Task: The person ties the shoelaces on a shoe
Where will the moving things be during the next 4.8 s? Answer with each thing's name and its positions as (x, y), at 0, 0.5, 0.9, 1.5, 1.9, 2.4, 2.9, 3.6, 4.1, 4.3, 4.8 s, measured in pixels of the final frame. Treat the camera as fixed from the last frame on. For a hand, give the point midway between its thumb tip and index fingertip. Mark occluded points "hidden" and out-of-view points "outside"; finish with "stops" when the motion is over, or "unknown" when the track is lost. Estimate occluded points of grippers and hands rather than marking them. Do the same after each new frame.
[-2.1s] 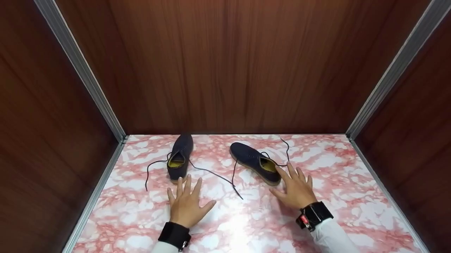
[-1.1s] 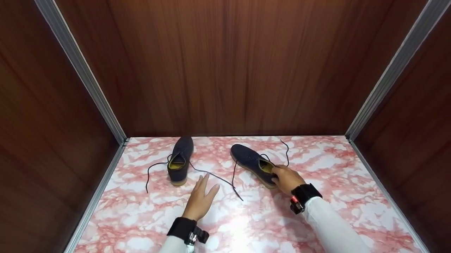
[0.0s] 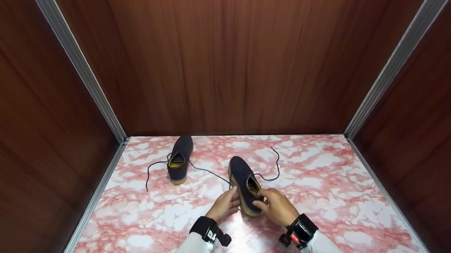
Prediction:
navy suede shoe with yellow lining: (245, 185) (241, 194) (239, 199) (235, 200) (235, 200) (236, 197) stops
dark shoelace: (252, 175) (248, 184) (245, 189) (240, 191) stops
left hand: (240, 186) (227, 181) (218, 177) (222, 179) (224, 183) (226, 185) (219, 178) (207, 173) (213, 165) (217, 160) (244, 162)
right hand: (258, 199) (253, 211) (250, 219) (251, 207) (262, 195) (269, 191) (275, 196) (276, 194) (276, 192) (276, 188) (275, 181)

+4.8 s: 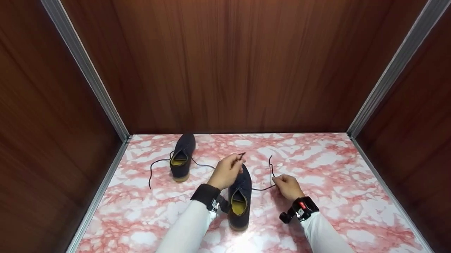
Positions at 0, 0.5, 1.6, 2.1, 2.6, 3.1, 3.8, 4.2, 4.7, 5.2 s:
dark shoelace: (242, 187) (246, 185) (251, 181) (253, 181) (251, 178) (249, 181) (248, 184) (248, 182) (246, 173) (245, 173)
left hand: (246, 160) (238, 176) (252, 168) (246, 173) (253, 181) (248, 177) (246, 175) (245, 173) (242, 168) (240, 168)
right hand: (277, 179) (279, 180) (278, 164) (276, 162) (260, 152) (257, 152) (257, 187) (259, 188) (263, 180) (264, 176)

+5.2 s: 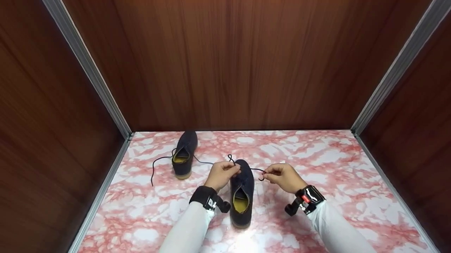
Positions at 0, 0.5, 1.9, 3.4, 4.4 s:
dark shoelace: (247, 171) (247, 171) (237, 177) (238, 182) (239, 182)
left hand: (243, 166) (243, 166) (237, 171) (235, 181) (235, 181)
right hand: (266, 174) (264, 172) (248, 182) (258, 178) (258, 183)

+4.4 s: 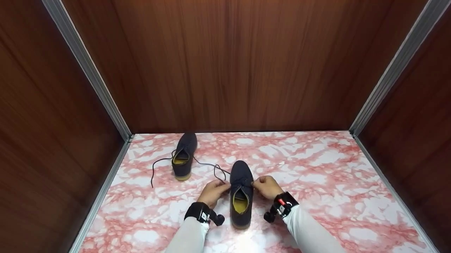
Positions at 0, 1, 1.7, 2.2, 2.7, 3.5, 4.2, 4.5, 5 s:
left hand: (234, 182) (233, 181) (232, 169) (228, 159) (223, 156) (217, 164) (218, 173) (219, 171) (221, 167)
right hand: (257, 184) (272, 159) (272, 157) (270, 158) (274, 158) (277, 165) (278, 171) (280, 171) (272, 175)

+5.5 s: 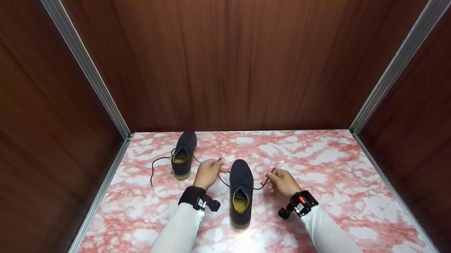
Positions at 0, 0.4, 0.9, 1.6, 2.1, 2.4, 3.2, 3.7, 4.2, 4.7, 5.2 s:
dark shoelace: (242, 186) (242, 186) (242, 185) (244, 183) (244, 183) (243, 183) (237, 178) stops
left hand: (226, 161) (230, 161) (234, 162) (243, 170) (245, 173) (242, 174) (235, 179) (233, 178) (234, 179) (231, 178) (226, 176)
right hand: (270, 174) (270, 170) (264, 172) (264, 170) (264, 169) (262, 167) (238, 158) (244, 179) (238, 193) (243, 187) (247, 179)

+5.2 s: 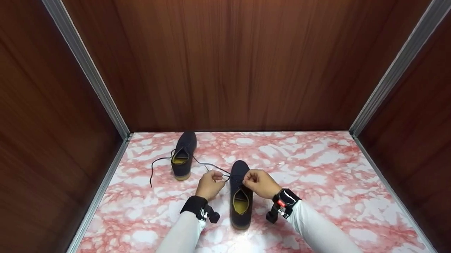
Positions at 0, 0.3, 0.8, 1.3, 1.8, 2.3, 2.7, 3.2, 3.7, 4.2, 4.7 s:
left hand: (226, 177) (229, 179) (228, 177) (228, 179) (232, 175) (243, 185) (236, 181) (244, 173) stops
right hand: (248, 181) (251, 179) (251, 177) (255, 174) (255, 175) (254, 174) (255, 175) (255, 175) (256, 176) (250, 192) (245, 194)

